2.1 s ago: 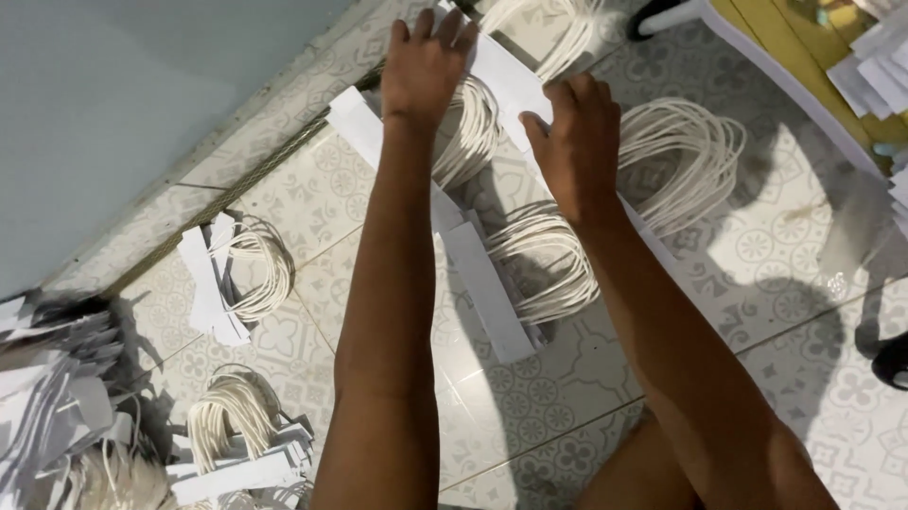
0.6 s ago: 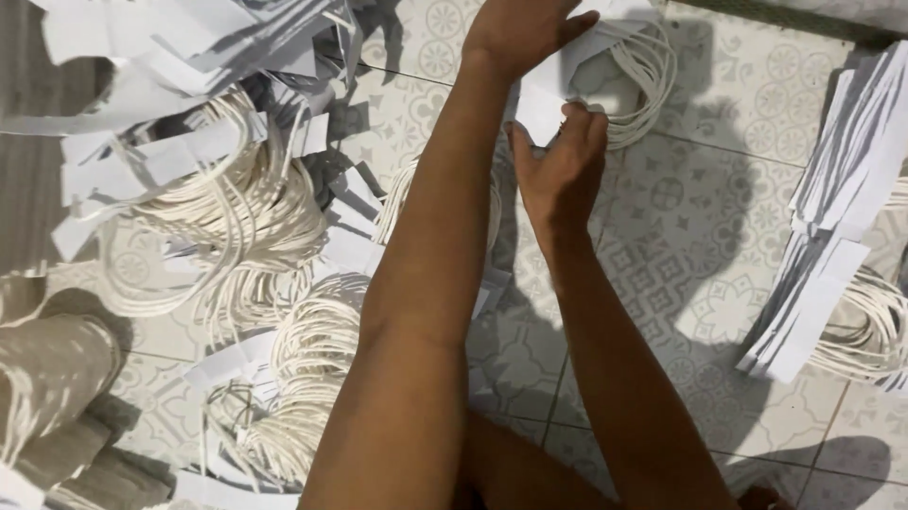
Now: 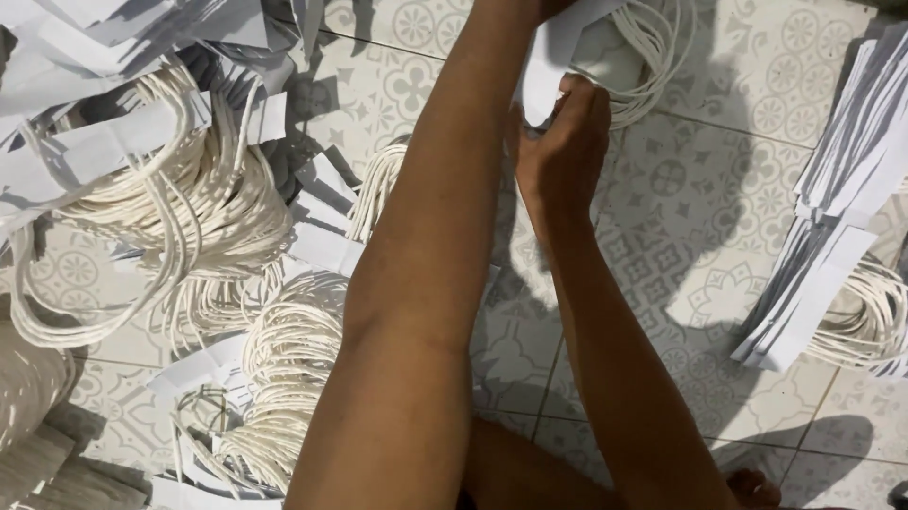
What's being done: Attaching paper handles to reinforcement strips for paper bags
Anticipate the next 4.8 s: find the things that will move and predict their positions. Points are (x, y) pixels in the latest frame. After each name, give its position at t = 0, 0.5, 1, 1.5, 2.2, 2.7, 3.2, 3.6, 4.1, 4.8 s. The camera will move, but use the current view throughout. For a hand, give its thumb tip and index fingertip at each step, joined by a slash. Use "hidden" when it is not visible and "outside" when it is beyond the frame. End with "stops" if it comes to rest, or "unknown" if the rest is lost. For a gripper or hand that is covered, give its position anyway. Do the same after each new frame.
white paper strip with twisted cord handle: (559, 50) (550, 74) (572, 289) (574, 341) (585, 348) (583, 349) (593, 338) (585, 330) (566, 320) (563, 335)
right hand: (519, 106)/(559, 83) (533, 166)/(568, 125) (617, 359)/(621, 333) (640, 397)/(626, 385) (639, 379)/(632, 369) (625, 398)/(620, 378) (569, 391)/(564, 381) (565, 385)/(566, 364) (589, 367)/(595, 337) (591, 384)/(606, 349)

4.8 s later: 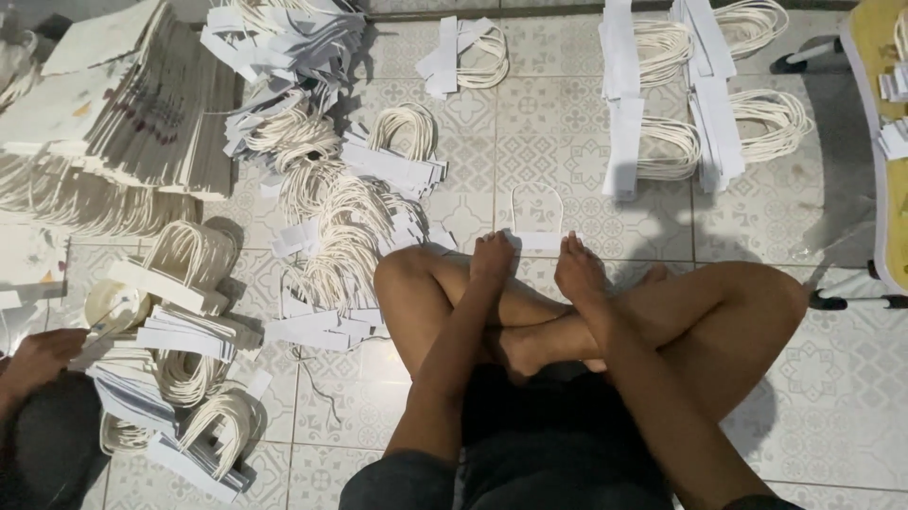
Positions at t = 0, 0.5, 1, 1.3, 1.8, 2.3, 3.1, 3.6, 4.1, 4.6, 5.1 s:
white paper strip with twisted cord handle: (536, 237) (537, 236) (533, 236) (532, 235) (542, 231) (540, 230) (537, 232) (536, 231) (537, 230) (552, 225) (557, 225)
left hand: (498, 258)/(501, 254) (498, 261)/(501, 253) (499, 260)/(497, 249) (500, 260)/(499, 247) (504, 253)/(505, 242) (505, 254)/(507, 241) (499, 254)/(502, 247) (496, 253)/(503, 242) (497, 254)/(503, 247) (517, 248)/(518, 241) (525, 246)/(526, 228)
right hand: (563, 262)/(568, 241) (562, 257)/(568, 239) (557, 254)/(565, 233) (538, 253)/(538, 228) (517, 260)/(514, 229) (517, 255)/(515, 231) (544, 253)/(553, 231) (552, 249)/(567, 227) (547, 249)/(565, 225) (526, 249)/(529, 220) (529, 253)/(527, 221)

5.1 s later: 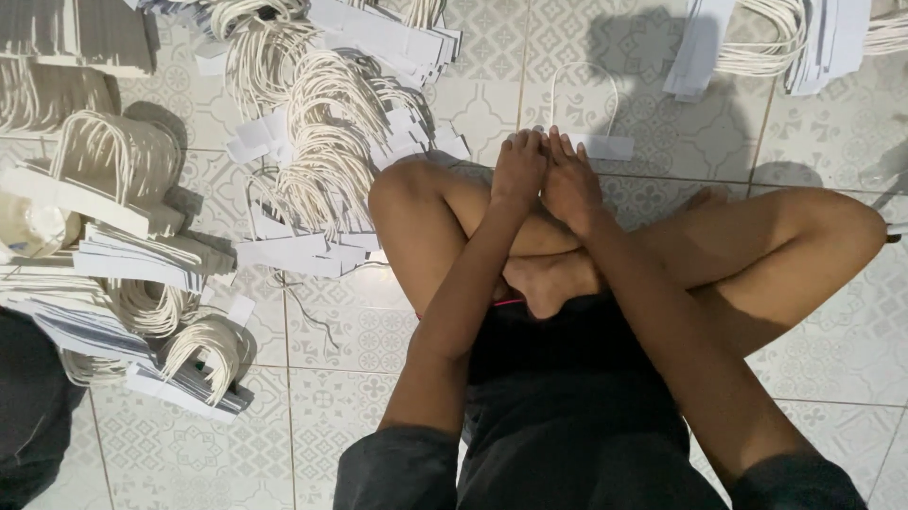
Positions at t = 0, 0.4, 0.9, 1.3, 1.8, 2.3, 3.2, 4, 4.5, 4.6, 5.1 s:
white paper strip with twisted cord handle: (582, 142) (581, 145) (559, 142) (551, 141) (551, 142) (551, 143) (551, 139) (553, 144) stops
left hand: (534, 163)/(539, 139) (531, 167)/(534, 147) (505, 170)/(508, 155) (499, 170)/(503, 152) (496, 173)/(502, 159) (496, 171)/(504, 157) (557, 181)/(565, 146) (557, 181)/(566, 148) (555, 186)/(570, 147) stops
right hand: (542, 181)/(544, 137) (543, 180)/(546, 137) (558, 182)/(572, 144) (565, 179)/(583, 143) (568, 178)/(584, 143) (563, 182)/(583, 145) (566, 183)/(583, 145) (579, 150)/(597, 113) (584, 100)/(597, 67) (585, 97)/(597, 63) (588, 96)/(602, 60)

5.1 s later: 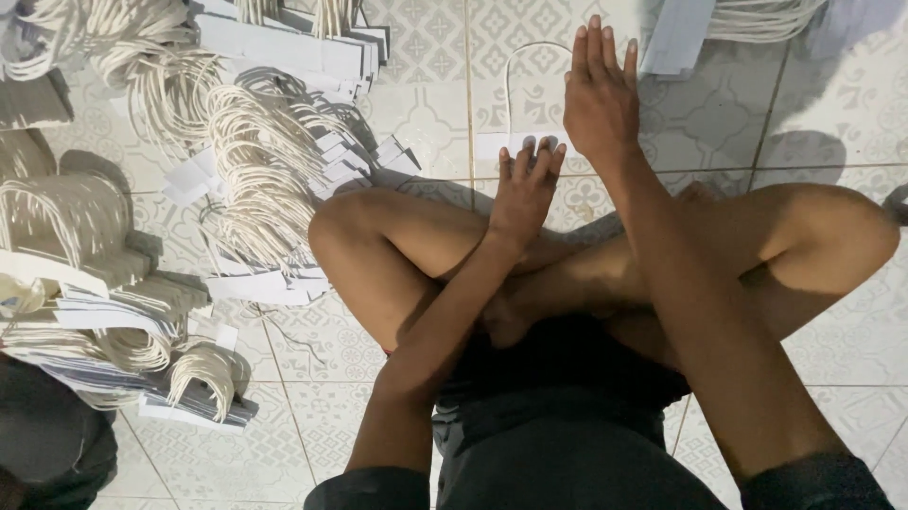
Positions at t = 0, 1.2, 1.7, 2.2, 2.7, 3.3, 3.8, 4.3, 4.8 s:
right hand: (570, 76)/(583, 31) (561, 173)/(572, 137) (564, 172)/(574, 138) (575, 101)/(585, 65) (570, 87)/(581, 50) (574, 128)/(584, 87) (564, 176)/(576, 141) (563, 179)/(576, 145) (565, 137)/(579, 101)

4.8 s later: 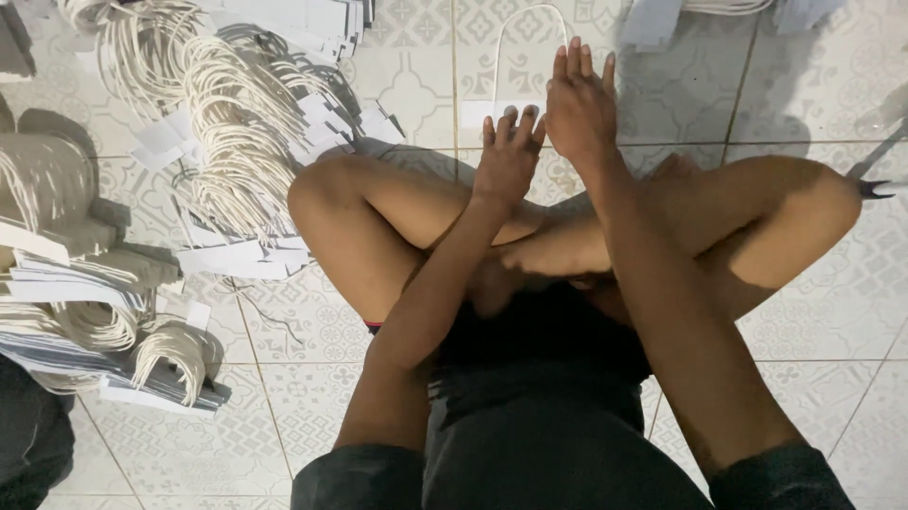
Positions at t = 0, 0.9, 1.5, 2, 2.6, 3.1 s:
left hand: (524, 152)/(536, 112) (523, 157)/(540, 111) (527, 147)/(541, 104) (491, 127)/(505, 92) (476, 138)/(475, 114) (476, 141)/(476, 119)
right hand: (550, 89)/(564, 51) (550, 43)/outside (555, 124)/(559, 79) (564, 130)/(562, 92) (556, 131)/(561, 99) (555, 130)/(564, 104)

